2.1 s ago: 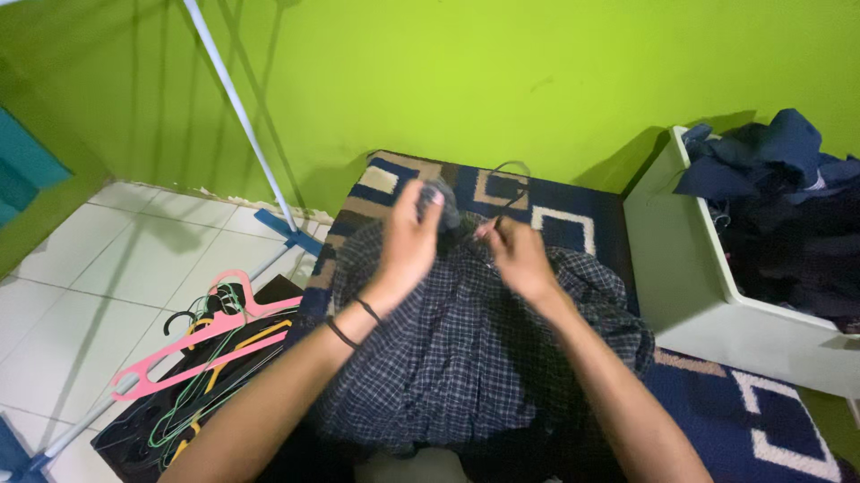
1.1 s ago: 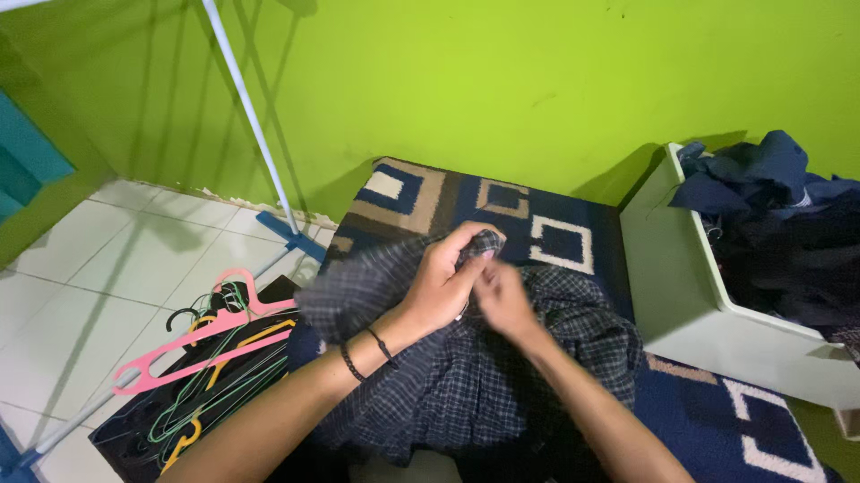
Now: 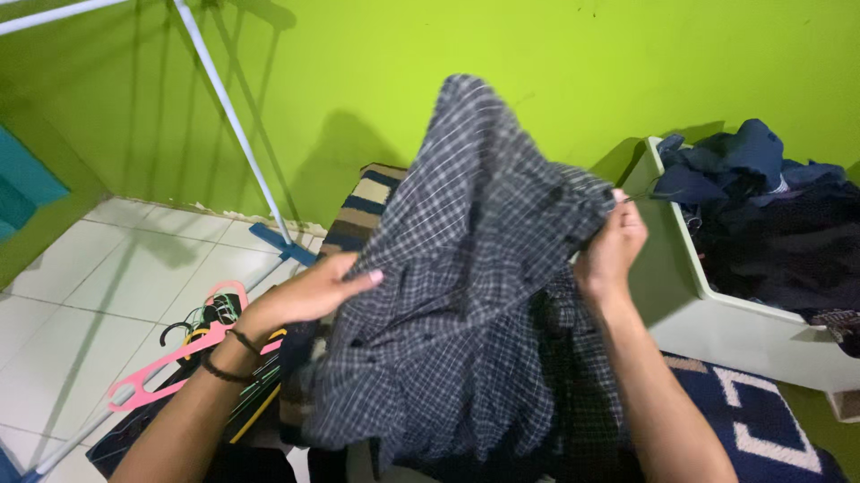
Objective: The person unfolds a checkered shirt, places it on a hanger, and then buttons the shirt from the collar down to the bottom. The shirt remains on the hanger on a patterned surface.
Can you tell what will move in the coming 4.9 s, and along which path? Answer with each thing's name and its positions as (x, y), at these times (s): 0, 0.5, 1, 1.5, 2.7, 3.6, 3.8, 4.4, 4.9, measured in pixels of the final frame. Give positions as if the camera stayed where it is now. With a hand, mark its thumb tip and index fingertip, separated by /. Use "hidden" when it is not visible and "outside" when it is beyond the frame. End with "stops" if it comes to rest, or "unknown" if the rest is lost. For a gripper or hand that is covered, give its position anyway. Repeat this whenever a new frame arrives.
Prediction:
dark checkered shirt: (457, 295) (466, 286) (460, 329) (468, 324) (502, 321) (502, 243) (507, 266) (512, 313) (530, 284)
black wire hanger: (622, 201) (643, 192) (549, 204) (480, 128) (523, 139) outside outside outside outside
left hand: (377, 271)/(383, 261) (255, 198)/(240, 139) (452, 215)/(444, 199) (403, 158)/(398, 153) (437, 170)/(429, 158) outside outside (492, 151)/(504, 145) (429, 167)/(345, 83)
right hand: (617, 195)/(598, 208) (636, 186)/(618, 203) (525, 208)/(518, 215) (605, 276)/(578, 238) (723, 151)/(689, 158) (830, 3)/outside outside (690, 6)/(684, 55) outside

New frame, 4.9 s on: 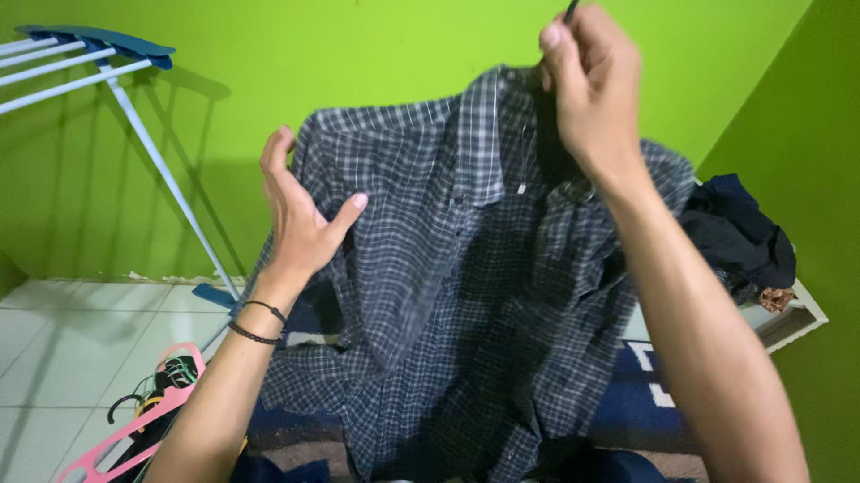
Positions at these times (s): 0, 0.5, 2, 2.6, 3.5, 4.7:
dark checkered shirt: (450, 275) (446, 270) (423, 352) (417, 359) (413, 349) (413, 348)
black wire hanger: (562, 27) (510, 50) (410, 193) (410, 229) stops
left hand: (362, 196)/(286, 136) (341, 223)/(259, 169) (358, 230)/(338, 238) (361, 262)/(347, 248) (402, 288)/(393, 283) (401, 295)/(400, 293)
right hand: (555, 28)/(548, 55) (501, 47)/(496, 71) (509, 228)/(517, 240) (488, 260)/(501, 261) (420, 280)/(439, 282) (424, 293)/(433, 295)

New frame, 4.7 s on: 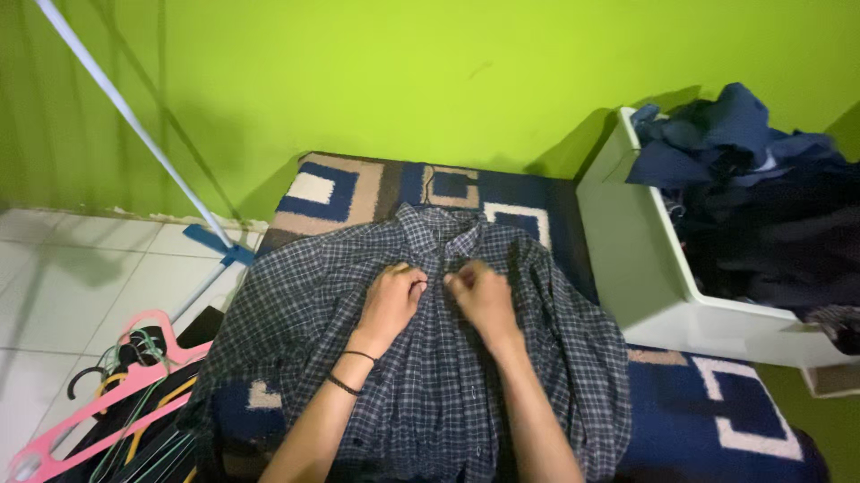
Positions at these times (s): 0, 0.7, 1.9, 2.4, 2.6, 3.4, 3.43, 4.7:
left hand: (422, 283)/(422, 281) (451, 273)/(447, 272) (442, 275)/(445, 273) (445, 282)/(447, 274) (444, 284)/(448, 274) (441, 282)/(443, 282) (441, 282)/(443, 282) (437, 272)/(436, 255)
right hand: (451, 280)/(462, 281) (469, 274)/(459, 278) (455, 279)/(453, 276) (460, 281)/(452, 277) (455, 283)/(452, 279) (455, 283)/(451, 282) (455, 282)/(452, 281) (453, 249)/(472, 262)

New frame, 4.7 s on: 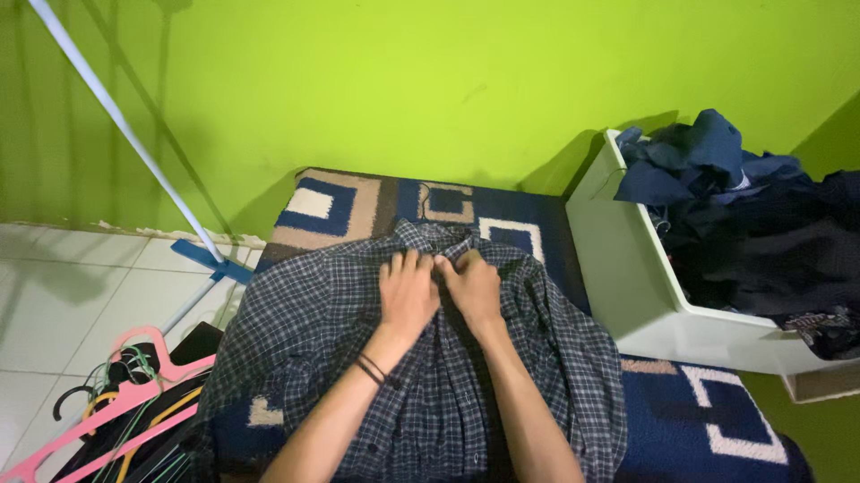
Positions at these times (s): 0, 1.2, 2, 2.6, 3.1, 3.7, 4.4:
left hand: (427, 283)/(426, 266) (433, 257)/(435, 251) (435, 267)/(438, 257) (434, 264)/(434, 262) (432, 271)/(437, 262) (435, 272)/(436, 265) (435, 268)/(436, 269)
right hand: (442, 260)/(460, 272) (446, 272)/(444, 262) stops

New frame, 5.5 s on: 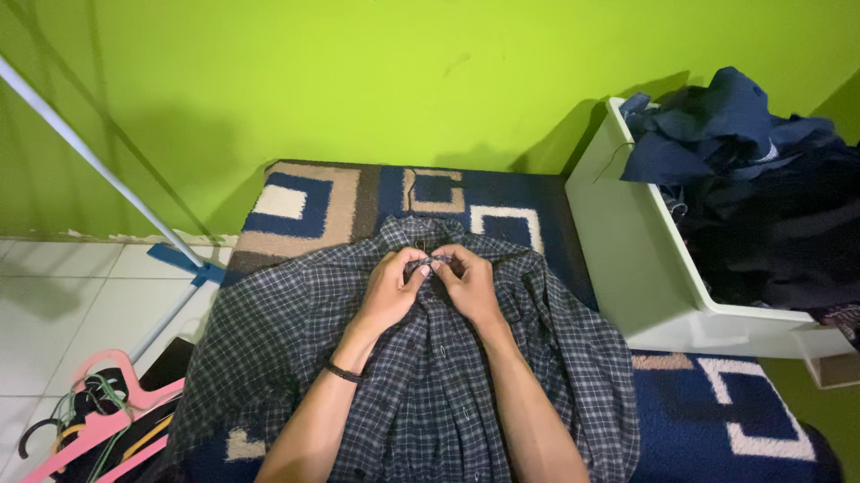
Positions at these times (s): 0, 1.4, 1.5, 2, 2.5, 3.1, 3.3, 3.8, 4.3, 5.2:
left hand: (427, 270)/(424, 259) (402, 337)/(405, 331) (404, 341)/(405, 334) (428, 342)/(426, 336) (427, 340)/(428, 329) (424, 345)/(420, 325) (424, 345)/(422, 326) (421, 342)/(410, 337) (421, 342)/(408, 339) (398, 390)/(390, 381)
right hand: (435, 264)/(435, 256) (433, 343)/(444, 340) (445, 339)/(447, 338) (443, 331)/(436, 331) (441, 341)/(433, 336) (446, 345)/(436, 339) (438, 347)/(437, 340) (435, 347)/(429, 347) (441, 337)/(433, 341) (456, 391)/(464, 387)

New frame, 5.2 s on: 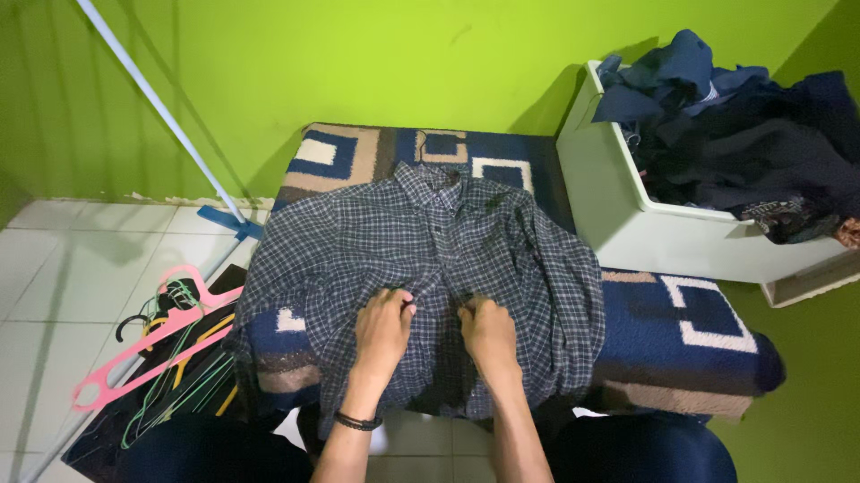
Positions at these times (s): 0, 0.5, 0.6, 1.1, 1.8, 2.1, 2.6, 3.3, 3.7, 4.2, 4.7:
left hand: (413, 304)/(407, 298) (437, 312)/(436, 304) (442, 314)/(440, 304) (444, 310)/(441, 297) (439, 310)/(431, 306) (433, 311)/(426, 308) (435, 304)/(423, 302) (420, 304)/(401, 307) (417, 302)/(391, 303) (436, 304)/(416, 301) (420, 348)/(422, 334)
right hand: (462, 308)/(468, 308) (452, 302)/(451, 313) (451, 305)/(452, 314) (456, 303)/(461, 298) (451, 310)/(454, 311) (454, 314)/(447, 305) (447, 311)/(442, 304) (433, 315)/(432, 306) (430, 313)/(432, 305) (454, 305)/(449, 309) (466, 326)/(460, 316)

